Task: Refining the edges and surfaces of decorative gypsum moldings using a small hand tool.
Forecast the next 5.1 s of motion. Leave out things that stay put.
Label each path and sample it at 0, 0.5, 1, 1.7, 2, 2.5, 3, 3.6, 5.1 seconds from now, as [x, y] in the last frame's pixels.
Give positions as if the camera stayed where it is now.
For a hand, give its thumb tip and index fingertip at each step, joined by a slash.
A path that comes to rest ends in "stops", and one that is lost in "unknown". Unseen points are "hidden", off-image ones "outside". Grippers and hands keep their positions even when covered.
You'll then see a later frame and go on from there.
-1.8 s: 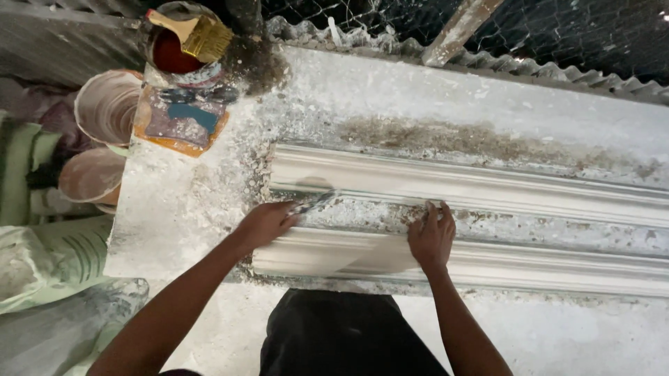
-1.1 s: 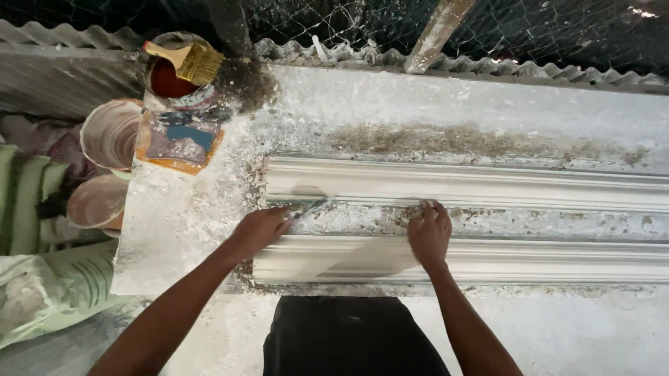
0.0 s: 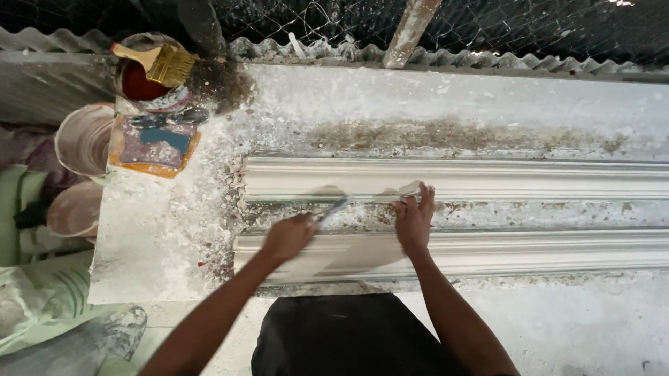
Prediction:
small plaster-crusted metal scraping knife: [329, 210] [347, 211] [360, 211] [376, 211] [367, 215] [379, 210] [395, 213] [433, 213] [459, 212]
left hand: [315, 229]/[312, 217] [334, 229]/[329, 220] [349, 228]/[341, 220] [365, 228]/[356, 221] [355, 231]/[346, 222] [372, 223]/[362, 216] [386, 227]/[375, 220] [423, 227]/[413, 218] [452, 227]/[436, 226]
right hand: [391, 204]/[404, 202] [392, 204]/[405, 202] [393, 204]/[405, 202] [403, 202]/[405, 199] [432, 209]/[437, 205] [459, 205]/[462, 202] [470, 205]/[471, 201] [469, 206]/[473, 203] [498, 204]/[505, 203]

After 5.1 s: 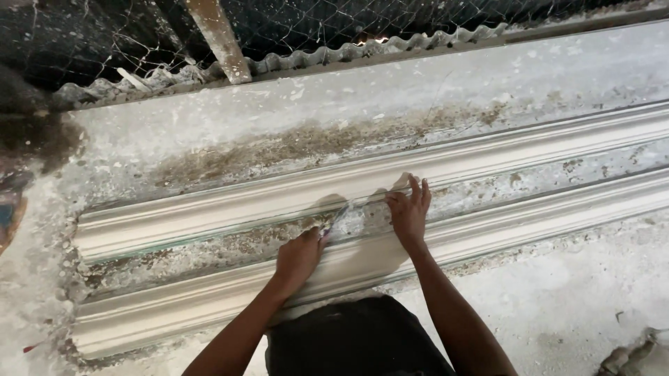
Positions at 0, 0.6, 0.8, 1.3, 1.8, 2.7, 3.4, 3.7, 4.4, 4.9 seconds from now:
small plaster-crusted metal scraping knife: [333, 221] [352, 218] [344, 216] [399, 204] [375, 213] [401, 214] [419, 208] [422, 211] [396, 233] [394, 240]
left hand: [324, 241]/[315, 241] [341, 239]/[339, 228] [330, 240]/[336, 224] [385, 228]/[393, 218] [361, 236]/[370, 225] [386, 236]/[393, 226] [412, 230]/[409, 226] [414, 238]/[417, 226] [412, 257]/[403, 247] [410, 256]/[401, 246]
right hand: [384, 202]/[391, 199] [411, 197]/[418, 194] [424, 197]/[444, 189] [424, 192]/[450, 188] [435, 211]/[449, 196] [438, 217]/[447, 203] [498, 203]/[515, 184] [498, 204]/[511, 185] [475, 211]/[484, 189] [500, 207]/[498, 192]

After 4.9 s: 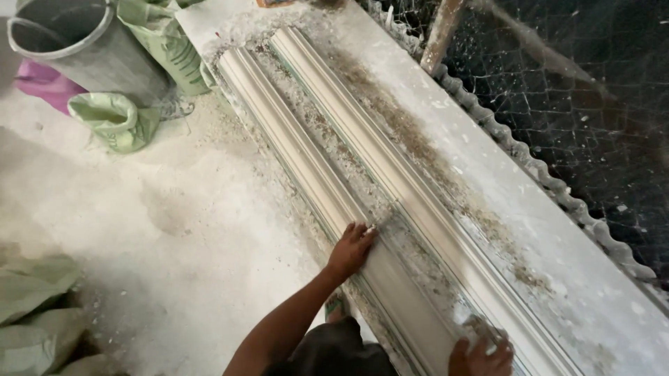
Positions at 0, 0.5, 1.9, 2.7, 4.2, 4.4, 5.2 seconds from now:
small plaster-crusted metal scraping knife: [379, 222] [381, 224] [390, 241] [413, 296] [432, 292] [430, 291] [402, 308]
left hand: [371, 244]/[376, 231] [372, 247]/[378, 236] [371, 242]/[376, 235] [399, 290]/[407, 283] [407, 306]/[412, 289] [403, 309]/[410, 290] [380, 305]/[384, 298]

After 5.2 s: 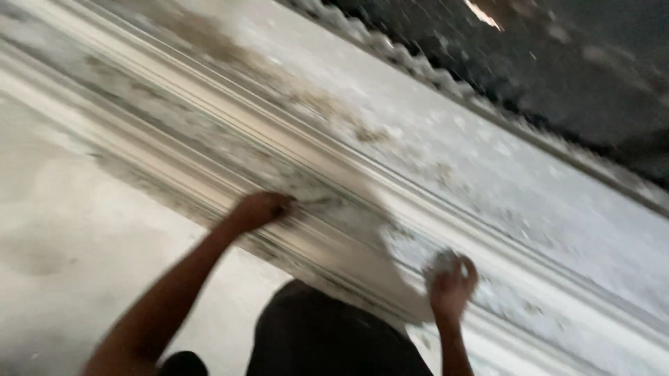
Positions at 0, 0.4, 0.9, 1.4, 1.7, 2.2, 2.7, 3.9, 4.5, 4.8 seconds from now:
small plaster-crusted metal scraping knife: [309, 203] [300, 177] [301, 173] [347, 197] [344, 197] [347, 198] [352, 200] [361, 205] [367, 210] [404, 231]
left hand: [286, 209]/[291, 202] [281, 184]/[283, 174] [281, 181]/[282, 172] [328, 203]/[329, 194] [324, 203]/[325, 195] [326, 203]/[327, 195] [332, 207]/[332, 197] [340, 211]/[339, 203] [348, 216]/[347, 206] [381, 239]/[379, 231]

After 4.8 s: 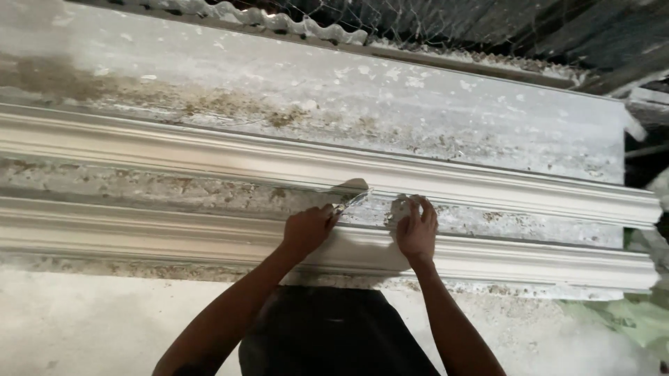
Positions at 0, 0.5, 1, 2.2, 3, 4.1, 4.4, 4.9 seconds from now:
small plaster-crusted metal scraping knife: [350, 203] [342, 205] [313, 201] [314, 208] [313, 217] [311, 215] [308, 215] [291, 214]
left hand: [333, 220]/[328, 213] [324, 222]/[321, 212] [308, 233]/[299, 218] [310, 240]/[300, 228] [309, 248]/[300, 238] [310, 248]/[297, 236] [309, 247]/[297, 236] [291, 247]/[278, 235]
right hand: [405, 220]/[409, 201] [402, 219]/[405, 199] [381, 207]/[389, 201] [382, 218]/[389, 214] [380, 226]/[382, 215] [374, 220]/[377, 214] [375, 215]/[378, 212] [386, 235]/[390, 230]

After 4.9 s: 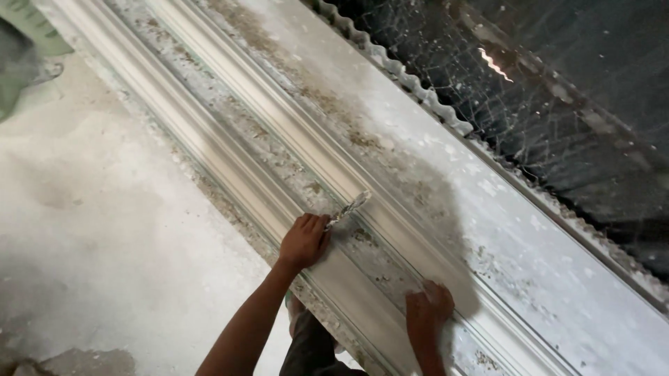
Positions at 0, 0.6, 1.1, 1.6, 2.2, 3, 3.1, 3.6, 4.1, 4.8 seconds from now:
small plaster-crusted metal scraping knife: [349, 209] [330, 212] [322, 201] [336, 208] [355, 233] [364, 244] [363, 244] [372, 253] [381, 269] [386, 307]
left hand: [329, 232]/[329, 216] [305, 219]/[313, 207] [299, 200]/[312, 194] [312, 207]/[323, 202] [331, 234]/[340, 226] [337, 243]/[344, 237] [337, 243]/[344, 236] [344, 255]/[349, 247] [355, 266]/[363, 258] [365, 328]/[369, 311]
right hand: [408, 295]/[415, 294] [410, 310]/[437, 310] [406, 305]/[432, 304] [403, 307]/[433, 306] [402, 306]/[429, 304] [401, 310]/[428, 310] [400, 310]/[429, 310] [401, 312]/[426, 312] [401, 312]/[425, 313] [416, 335]/[448, 337]

